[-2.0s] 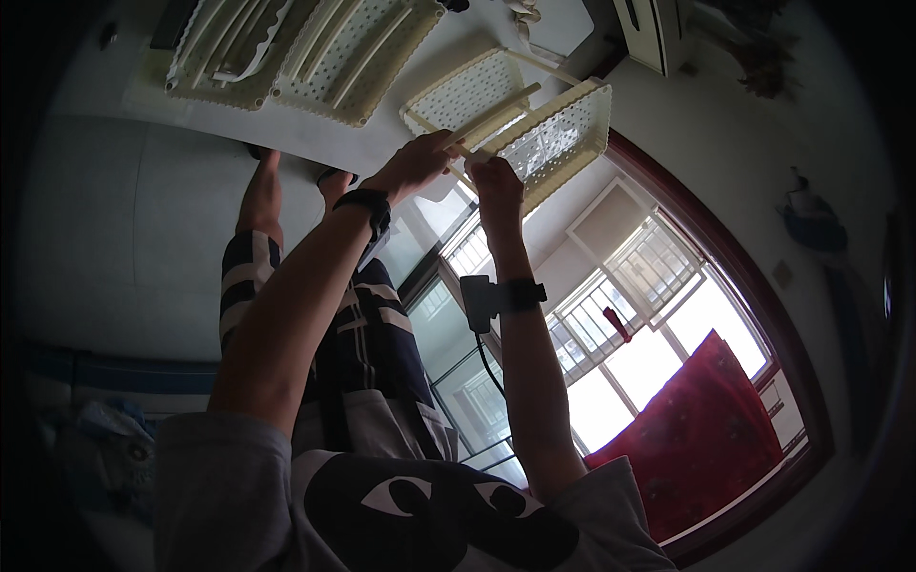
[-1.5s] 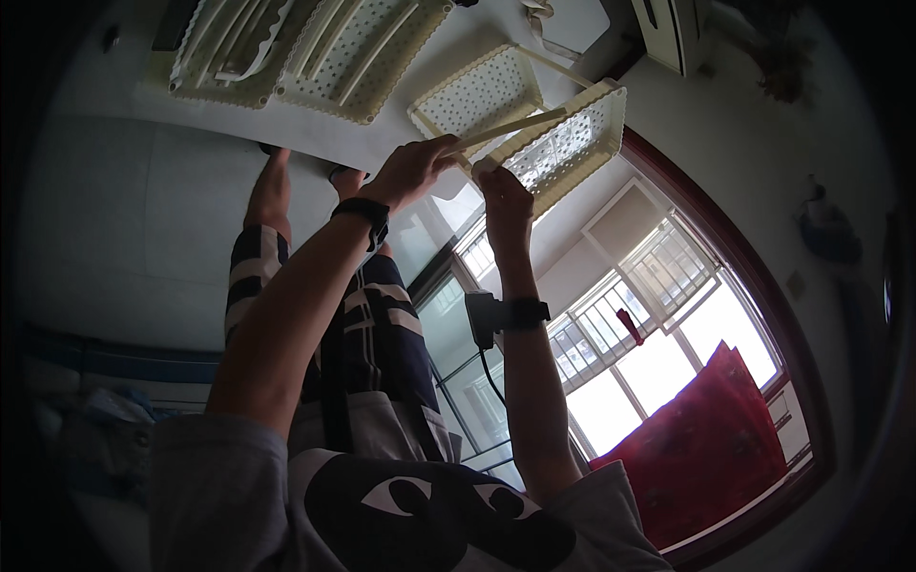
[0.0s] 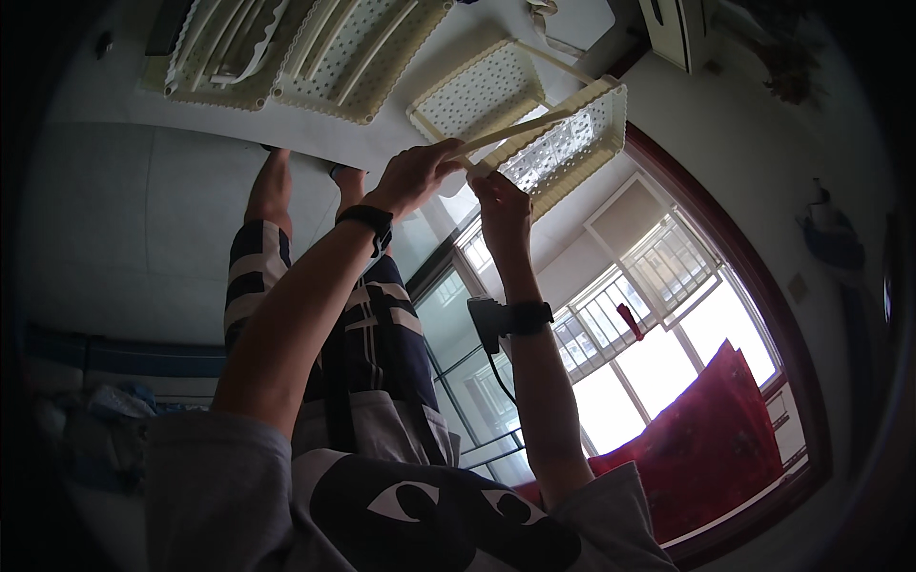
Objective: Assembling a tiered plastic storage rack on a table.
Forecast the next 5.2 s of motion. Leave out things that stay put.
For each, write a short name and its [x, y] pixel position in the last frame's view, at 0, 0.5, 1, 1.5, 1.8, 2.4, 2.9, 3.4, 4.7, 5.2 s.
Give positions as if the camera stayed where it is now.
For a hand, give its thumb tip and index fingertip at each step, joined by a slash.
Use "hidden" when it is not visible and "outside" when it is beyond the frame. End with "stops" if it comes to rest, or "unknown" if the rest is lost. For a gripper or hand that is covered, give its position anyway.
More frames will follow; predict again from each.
cream plastic tiered rack: [522, 122] [524, 121] [529, 151] [529, 152] [529, 149] [509, 128] [508, 134] [511, 162] [524, 170] [517, 165]
cream plastic support rod: [508, 132] [505, 110] [578, 190] [567, 211] [561, 216] [412, 90] outside [515, 24] [510, 16] [500, 13]
left hand: [460, 164]/[462, 147] [460, 152]/[461, 140] [516, 200]/[519, 182] [510, 215]/[514, 200] [504, 216]/[508, 202] [401, 149]/[397, 138] [524, 88]/[492, 63] [490, 89]/[456, 114] [500, 76]/[459, 97] [494, 73]/[463, 77]
right hand: [480, 182]/[480, 182] [514, 201]/[509, 196] [590, 255]/[584, 230] [562, 246]/[563, 219] [552, 241]/[549, 222] [450, 233]/[464, 221] [447, 220]/[481, 181] [466, 227]/[490, 195] [586, 100]/[574, 84] [581, 95]/[565, 78]

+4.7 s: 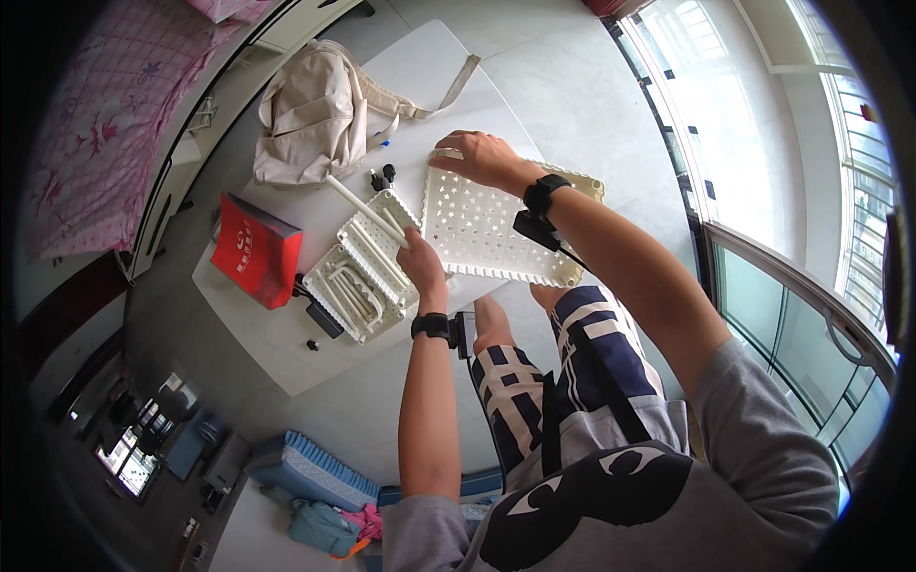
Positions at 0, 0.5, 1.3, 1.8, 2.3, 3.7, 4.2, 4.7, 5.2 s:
cream plastic tiered rack: [494, 226] [494, 225] [490, 225] [492, 241] [491, 242] [494, 242] [484, 252] [463, 266] [466, 261]
cream plastic support rod: [368, 212] [368, 214] [373, 227] [362, 209] [362, 216] [377, 197] [359, 204] [323, 242] [319, 249]
left hand: [406, 227]/[427, 243] [408, 226]/[418, 232] [411, 244]/[424, 248] [403, 223]/[416, 234] [401, 227]/[423, 238] [405, 221]/[417, 236] [391, 229]/[404, 250] [378, 265]/[364, 254] [353, 252]/[364, 259]
right hand: [434, 164]/[440, 149] [438, 158]/[436, 153] [447, 137]/[445, 145] [494, 151]/[489, 154] [489, 151]/[498, 172] [494, 154]/[495, 160] [517, 153]/[492, 168] [487, 187]/[457, 200] [464, 197]/[441, 201]

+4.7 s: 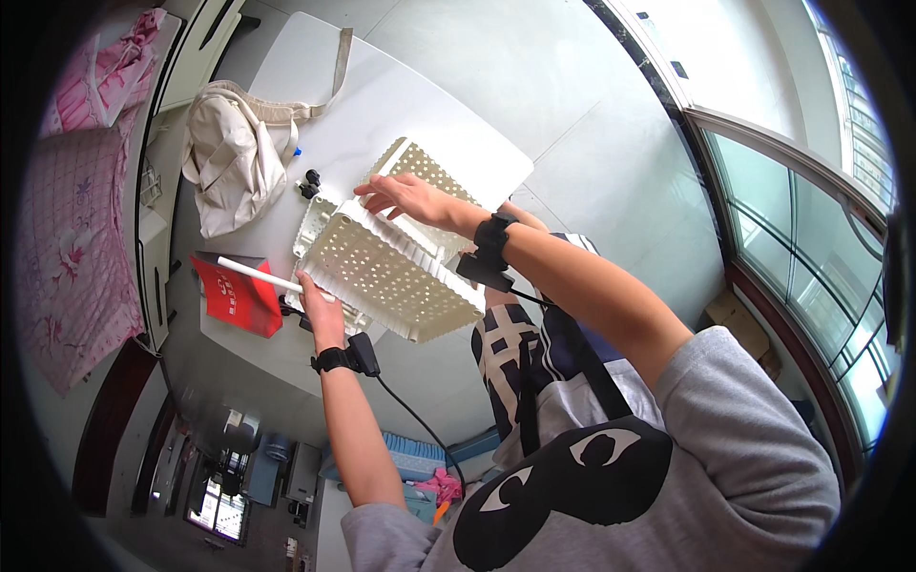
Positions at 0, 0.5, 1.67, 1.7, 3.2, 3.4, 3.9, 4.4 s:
cream plastic tiered rack: [401, 250] [403, 243] [403, 237] [403, 238] [422, 224] [418, 238] stops
cream plastic support rod: [269, 279] [267, 288] [270, 282] [270, 282] [285, 211] [288, 261] [521, 228] [555, 270]
left hand: [325, 278]/[311, 271] [297, 278]/[314, 275] [299, 273]/[316, 264] [299, 273]/[316, 264] [323, 224]/[339, 235] [333, 276]/[353, 283] [467, 347]/[457, 327] [402, 369]/[403, 367]
right hand: [370, 177]/[355, 197] [353, 196]/[341, 204] [340, 218]/[349, 190] [339, 218]/[349, 191] [388, 133]/[393, 119] [416, 167]/[425, 132] [543, 263]/[548, 249] [578, 291]/[572, 276]

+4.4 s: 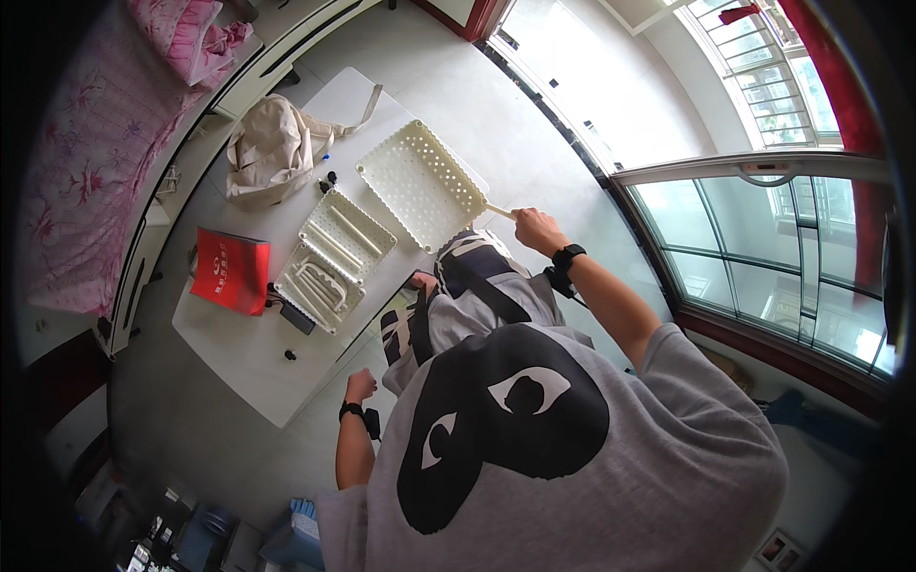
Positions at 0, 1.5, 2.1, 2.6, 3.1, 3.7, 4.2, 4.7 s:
cream plastic support rod: [505, 213] [515, 205] [502, 196] [499, 196] [493, 193] [457, 205] [476, 209] [488, 184]
cream plastic support rod: [355, 230] [352, 230] [422, 252] [432, 260] [438, 251] [426, 239] [422, 235] [423, 243]
left hand: [369, 371]/[369, 375] [377, 252]/[375, 252] [414, 292]/[410, 276] [417, 288]/[411, 277] [422, 269]/[418, 265] [432, 254]/[430, 259] stops
right hand: [523, 225]/[518, 221] [528, 216]/[518, 198] [519, 200]/[503, 192] [521, 194]/[501, 193] [507, 196]/[500, 195] [477, 206]/[478, 202] [478, 219]/[474, 217] [494, 200]/[491, 191]

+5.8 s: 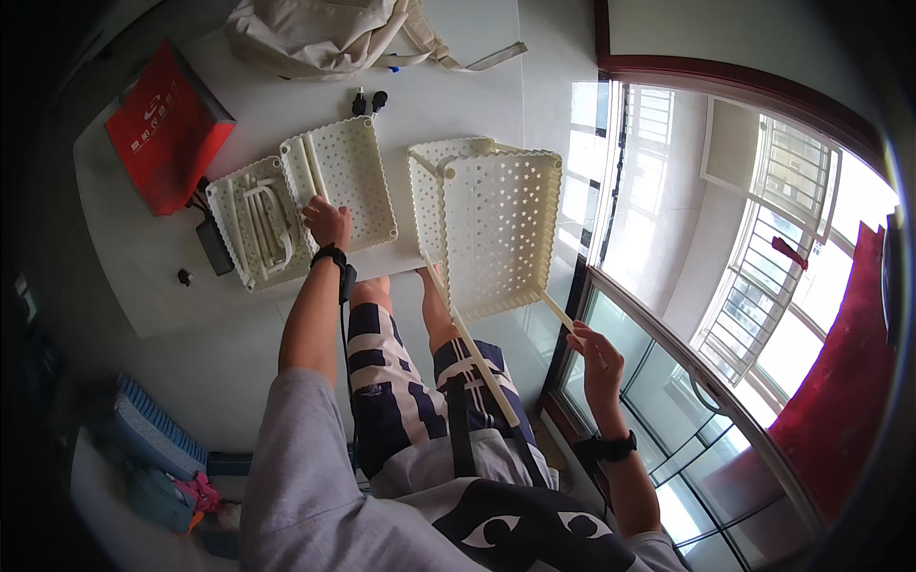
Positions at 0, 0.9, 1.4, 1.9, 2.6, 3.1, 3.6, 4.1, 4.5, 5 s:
cream plastic support rod: [315, 167] [353, 184] [611, 242] [595, 275] [627, 202] [626, 212] [624, 207] [627, 200] [607, 170] [607, 180]
cream plastic support rod: [302, 172] [328, 199] [534, 188] [502, 174] [401, 164] [397, 147] [389, 112] [419, 72] [402, 96] [388, 124]
left hand: [338, 209]/[320, 202] [347, 221]/[352, 213] [508, 300]/[511, 278] [498, 265]/[467, 206] [388, 196]/[370, 184] [381, 171]/[369, 160] [409, 135]/[394, 133] [432, 116]/[418, 122] [430, 133]/[420, 143] [427, 151]/[421, 157]
right hand: [589, 336]/[576, 329] [650, 355]/[641, 338] [629, 361]/[651, 305] [575, 257]/[586, 230] [599, 187]/[581, 190] [611, 188]/[588, 185] [598, 189]/[587, 178] [593, 180]/[583, 175] [572, 158]/[564, 142] [570, 164]/[557, 156]

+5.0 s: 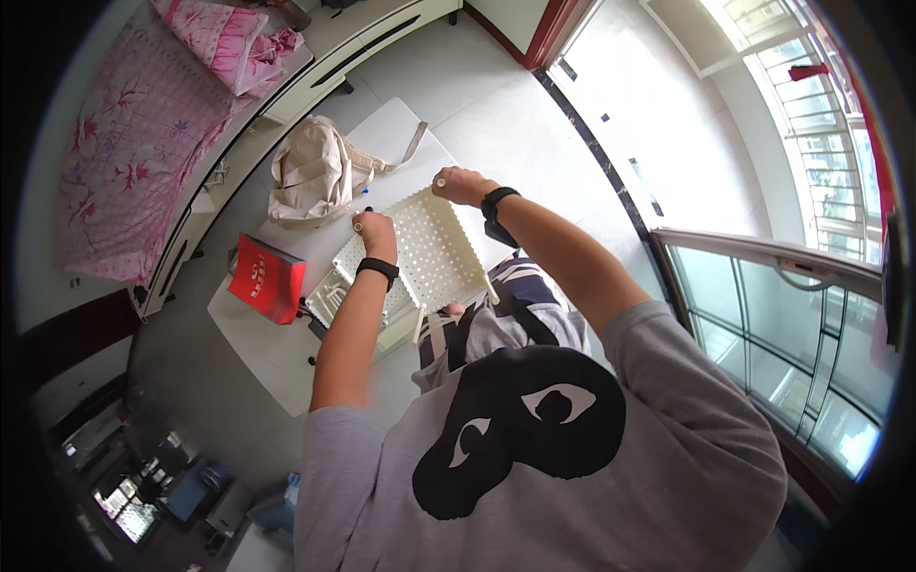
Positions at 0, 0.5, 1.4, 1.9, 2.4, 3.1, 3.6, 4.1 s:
cream plastic support rod: [359, 226] [387, 216] [441, 198] hidden hidden hidden hidden hidden
cream perforated plastic basket: [358, 269] [358, 269] [358, 269] [350, 285] [353, 295] [442, 209] [426, 237] [417, 237]
left hand: [371, 229]/[374, 233] [350, 299]/[350, 295] [417, 314]/[411, 305] [343, 318]/[345, 318] [388, 392]/[385, 387] [441, 323]/[419, 303] [432, 315]/[432, 318] [437, 316]/[433, 307]
right hand: [435, 188]/[440, 186] [477, 261]/[483, 250] [525, 300]/[528, 293] [509, 292]/[504, 280] [458, 284]/[452, 248] [499, 205]/[489, 169] [493, 225]/[481, 214] [487, 214]/[471, 205]

